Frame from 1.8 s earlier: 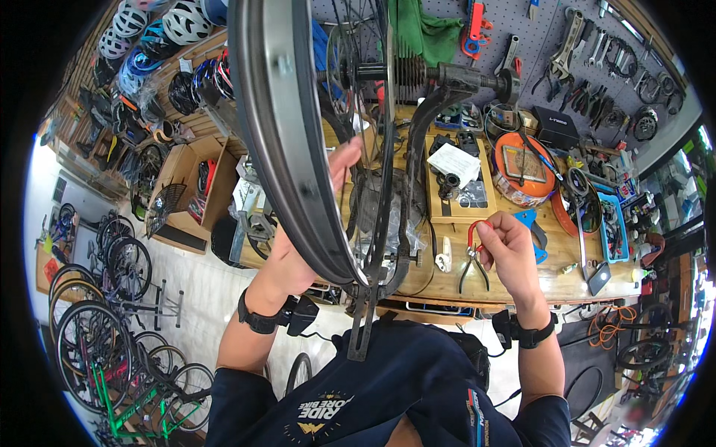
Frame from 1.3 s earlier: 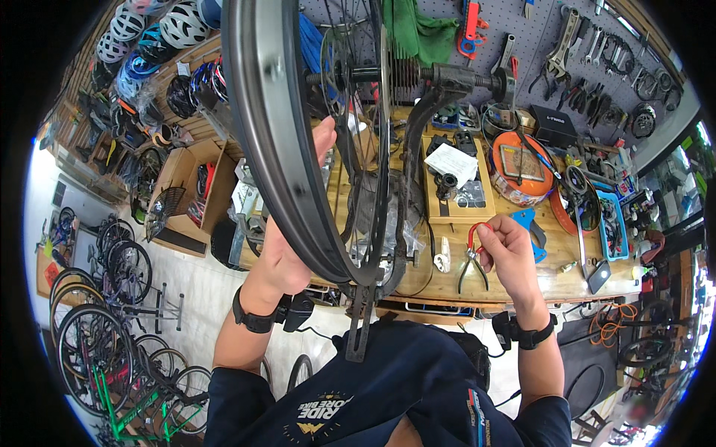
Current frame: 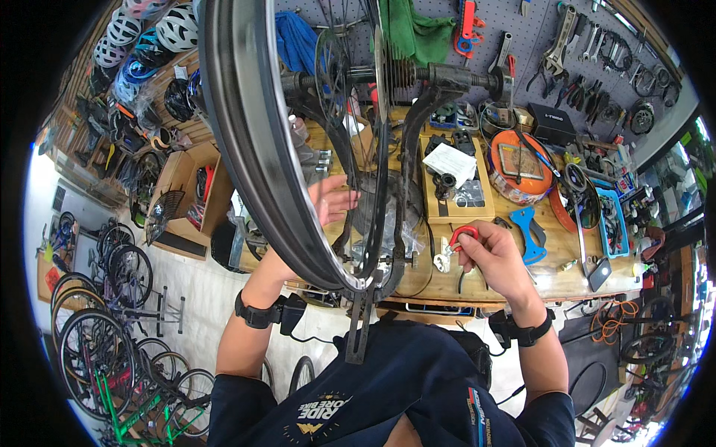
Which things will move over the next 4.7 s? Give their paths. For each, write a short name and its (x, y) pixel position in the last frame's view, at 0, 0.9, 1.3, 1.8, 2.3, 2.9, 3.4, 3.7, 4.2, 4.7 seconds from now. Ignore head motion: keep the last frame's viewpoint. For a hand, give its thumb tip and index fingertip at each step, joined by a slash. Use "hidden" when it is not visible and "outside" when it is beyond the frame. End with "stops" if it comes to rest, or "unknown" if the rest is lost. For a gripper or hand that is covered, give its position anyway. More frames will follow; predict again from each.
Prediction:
black bicycle wheel without tire: (266, 140) (267, 139) (265, 137) (274, 146) (268, 146) (258, 141) (249, 132) (252, 133) (261, 135) (273, 138)
red spoke wrench: (463, 236) (458, 233) (463, 233) (439, 237) (437, 244) (432, 244) (388, 234) (385, 229) (380, 231) (372, 226)
left hand: (328, 202)/(345, 176) (303, 231)/(328, 157) (285, 229)/(325, 134) (301, 251)/(316, 155) (335, 191)/(356, 175) (357, 213)/(361, 198) (358, 202)/(368, 203) (364, 204)/(372, 204) (365, 213)/(371, 197) (366, 231)/(368, 201)
right hand: (461, 238)/(456, 244) (460, 235)/(455, 236) (464, 234)/(458, 229) (438, 236)/(433, 235) (432, 241)/(429, 238) (425, 241)/(422, 237) (389, 235)/(383, 224) (386, 229)/(379, 221) (381, 229)/(374, 224) (368, 241)/(377, 232)

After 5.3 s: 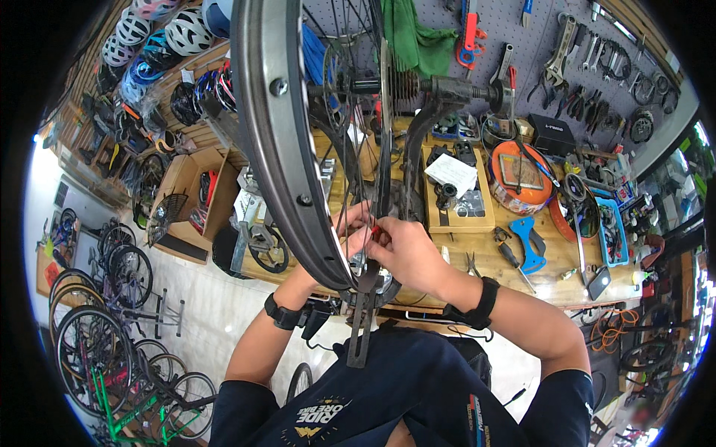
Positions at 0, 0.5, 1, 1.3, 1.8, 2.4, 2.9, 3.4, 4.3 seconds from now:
black bicycle wheel without tire: (289, 143) (294, 140) (290, 137) (292, 134) (307, 141) (287, 137) (269, 141) (288, 134) (280, 132)
left hand: (368, 232)/(369, 205) (366, 230)/(373, 205) (389, 239)/(376, 240) (390, 237)/(368, 227) (363, 242)/(390, 231) (393, 239)/(373, 236) (388, 235)/(361, 243) (384, 252)/(397, 238) (377, 246)/(384, 222)
right hand: (367, 246)/(378, 238) (367, 244)/(362, 218) (382, 254)/(387, 220) (403, 218)/(407, 200) (370, 205)/(375, 184) (377, 197)/(376, 178) (383, 209)/(385, 185) (399, 207)/(396, 197) (369, 226)/(379, 243)

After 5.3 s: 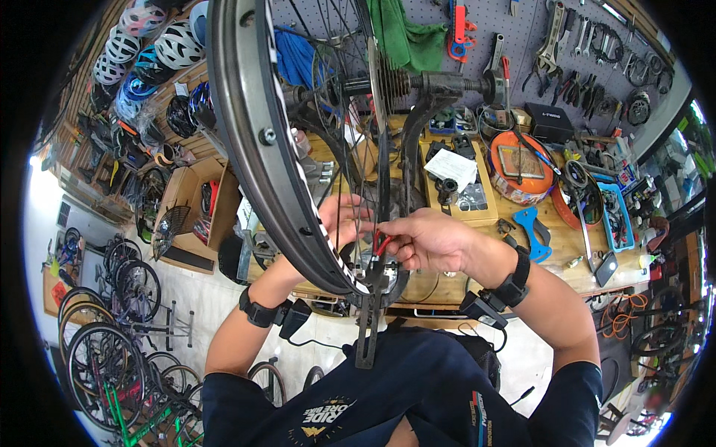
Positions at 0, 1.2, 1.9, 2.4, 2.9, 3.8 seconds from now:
black bicycle wheel without tire: (264, 145) (270, 144) (268, 139) (285, 137) (292, 133) (324, 135)
red spoke wrench: (381, 242) (377, 247) (375, 236) (373, 246) (360, 246) (371, 239)
left hand: (359, 223)/(362, 197) (376, 246)/(383, 232) (390, 250)/(369, 248) (360, 239)/(391, 230) (357, 242)/(376, 240) (392, 242)/(396, 225)
right hand: (382, 226)/(384, 237) (368, 223)/(376, 248) (393, 188)/(404, 192) (376, 221)/(368, 205) (373, 229)/(364, 222) (377, 222)/(377, 221)

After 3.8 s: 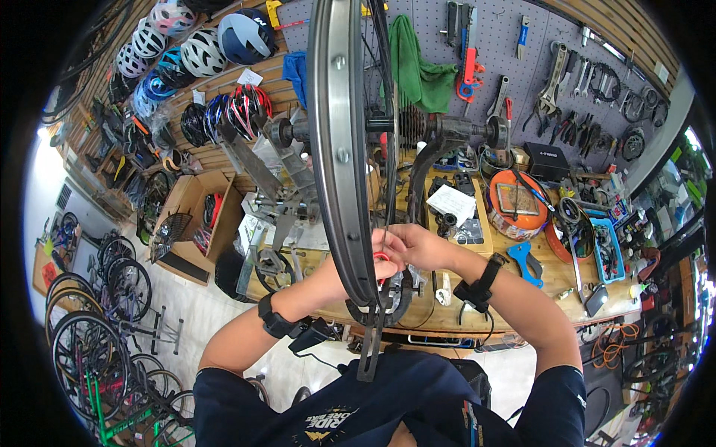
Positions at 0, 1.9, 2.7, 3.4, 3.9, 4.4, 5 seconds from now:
black bicycle wheel without tire: (342, 165) (309, 169) (273, 155) (293, 171) (287, 169) (294, 170) (301, 164)
left hand: (399, 267)/(403, 251) (379, 265)/(388, 265) (375, 245)/(376, 245) (376, 242)/(380, 225) (379, 247)/(382, 221) stops
right hand: (383, 249)/(383, 248) (382, 246)/(379, 233) (386, 258)/(387, 256) (394, 266)/(392, 260) (387, 269)/(383, 258) (379, 269)/(375, 268) (377, 276)/(370, 262)

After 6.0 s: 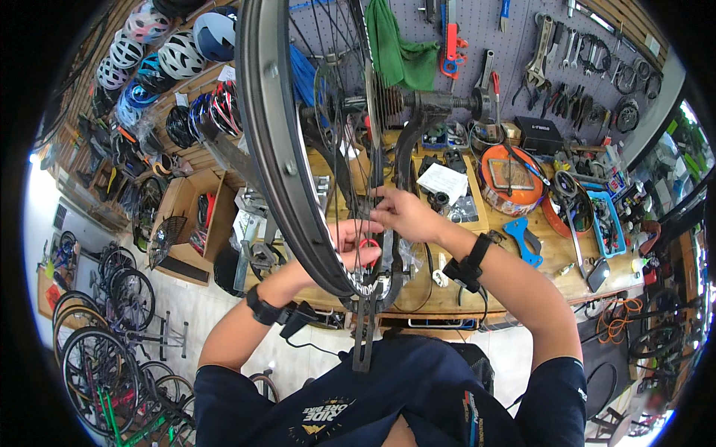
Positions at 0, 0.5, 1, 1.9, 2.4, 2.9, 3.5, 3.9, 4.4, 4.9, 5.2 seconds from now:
black bicycle wheel without tire: (282, 151) (278, 155) (269, 152) (258, 155) (258, 155) (250, 157) (268, 155) (269, 156) (267, 160) (256, 156) (250, 154)
red spoke wrench: (368, 249) (364, 250) (369, 249) (372, 238) (389, 216) (372, 251) stops
left hand: (377, 250)/(379, 237) (374, 253)/(370, 244) (380, 252)/(385, 240) (369, 245)/(372, 235) (375, 237)/(373, 218) (376, 235)/(373, 211) (364, 222)/(366, 209) (361, 227)/(371, 217) (369, 230)/(372, 215) (383, 251)/(376, 252) (384, 256)/(367, 258)
right hand: (374, 215)/(374, 198) (373, 213)/(374, 208) (375, 213)/(377, 209) (374, 245)/(378, 252) (394, 212)/(399, 220) (372, 246)/(369, 244) (357, 248)/(368, 251) (358, 254)/(358, 254) (369, 257)/(359, 255) (372, 268)/(384, 262) (394, 229)/(396, 222)

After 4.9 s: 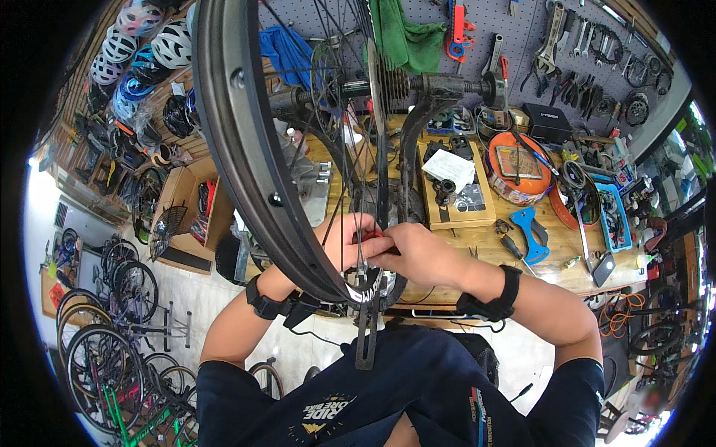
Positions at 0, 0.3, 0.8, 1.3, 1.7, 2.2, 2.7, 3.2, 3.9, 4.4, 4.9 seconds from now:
black bicycle wheel without tire: (251, 145) (244, 143) (249, 147) (273, 150) (244, 138) (263, 147) stops
red spoke wrench: (370, 238) (373, 241) (372, 248) (377, 234) (372, 238) (391, 239) (382, 242) (384, 232) (376, 235) stops
left hand: (387, 245)/(380, 245) (388, 249)/(371, 251) (367, 247)/(390, 237) (393, 244)/(374, 234) (352, 216)/(358, 213) (374, 233)/(363, 184) (375, 234)/(361, 181) (378, 230)/(360, 179) (371, 233)/(360, 183) (369, 232)/(359, 184) (373, 245)/(372, 238)
right hand: (376, 263)/(388, 256) (399, 220)/(401, 212) (374, 240)/(369, 228) (387, 219)/(388, 212) (379, 238)/(382, 234) (392, 239)/(386, 233) (387, 242)/(376, 236) (377, 235)/(378, 231) (370, 240)/(369, 245) (364, 246)/(364, 246) (385, 256)/(392, 243)

